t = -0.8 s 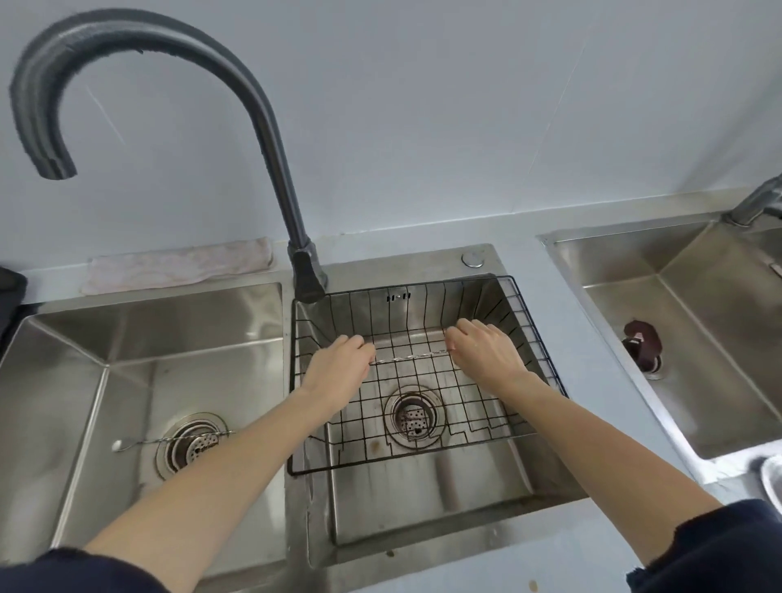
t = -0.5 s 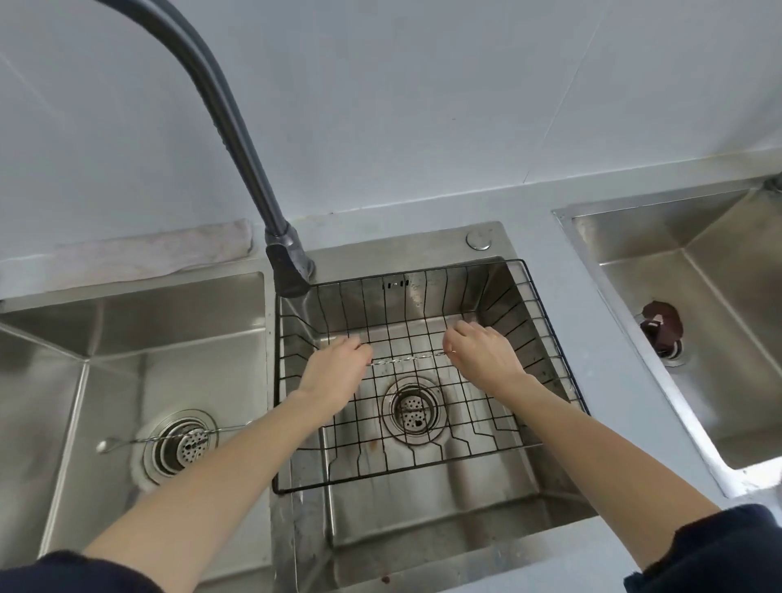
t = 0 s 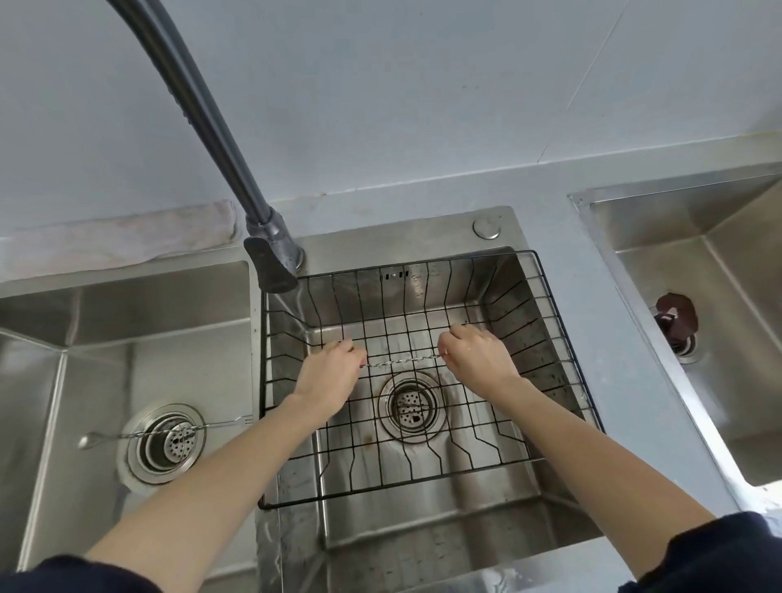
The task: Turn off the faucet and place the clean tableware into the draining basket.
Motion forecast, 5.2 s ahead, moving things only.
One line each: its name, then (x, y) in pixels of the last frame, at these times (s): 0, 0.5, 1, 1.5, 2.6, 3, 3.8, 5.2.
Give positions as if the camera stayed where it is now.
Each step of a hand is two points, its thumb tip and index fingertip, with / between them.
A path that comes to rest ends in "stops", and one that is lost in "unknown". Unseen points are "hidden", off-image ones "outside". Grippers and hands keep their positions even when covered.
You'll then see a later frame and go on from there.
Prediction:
twisted metal bar spoon with fork end: (167, 430) (167, 430) (167, 430) (167, 430) (157, 433) (168, 440) (114, 418) (411, 379)
left hand: (355, 356)/(364, 351) (346, 354)/(348, 346) (236, 382)/(244, 353) (101, 422)/(114, 381) (147, 437)/(159, 414) (147, 433)/(164, 422) (78, 413)/(101, 399) (365, 398)/(387, 363)
right hand: (447, 347)/(443, 344) (433, 352)/(425, 338) (322, 378)/(313, 349) (186, 409)/(181, 378) (207, 423)/(204, 411) (217, 422)/(210, 412) (157, 405)/(156, 397) (467, 368)/(457, 361)

